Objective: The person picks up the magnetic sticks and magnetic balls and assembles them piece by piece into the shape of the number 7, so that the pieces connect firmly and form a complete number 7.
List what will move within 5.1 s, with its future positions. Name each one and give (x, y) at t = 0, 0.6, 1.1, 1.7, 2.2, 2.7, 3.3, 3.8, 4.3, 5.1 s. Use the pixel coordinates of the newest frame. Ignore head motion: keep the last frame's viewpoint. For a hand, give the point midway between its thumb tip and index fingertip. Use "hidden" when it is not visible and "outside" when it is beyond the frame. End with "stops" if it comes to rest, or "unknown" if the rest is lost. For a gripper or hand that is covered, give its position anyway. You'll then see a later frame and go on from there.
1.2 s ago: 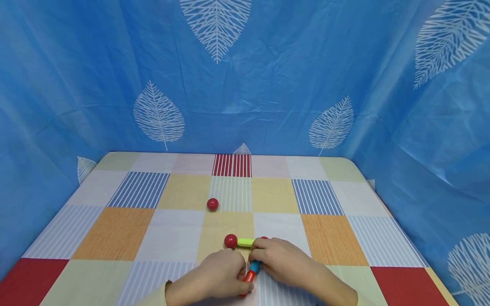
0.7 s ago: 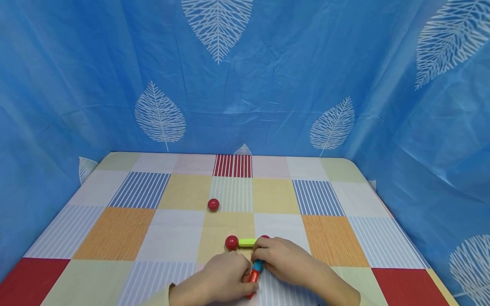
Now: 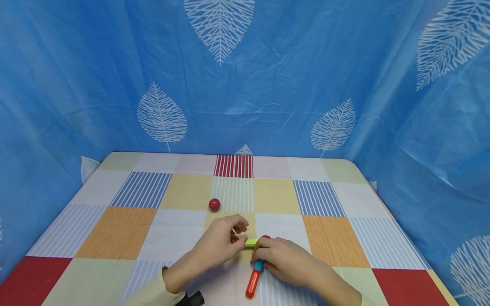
red magnetic ball: (214, 205) (214, 205) (215, 204) (215, 209) (215, 223) (214, 238) (220, 263) (224, 272) (231, 284) (238, 290)
left hand: (248, 234) (223, 203) (217, 202) (216, 210) (218, 226) (216, 242) (221, 268) (226, 279) (232, 291) (237, 297)
right hand: (259, 267) (260, 267) (259, 267) (258, 271) (257, 275) (256, 278) (256, 277) (255, 273) (257, 269) (254, 265)

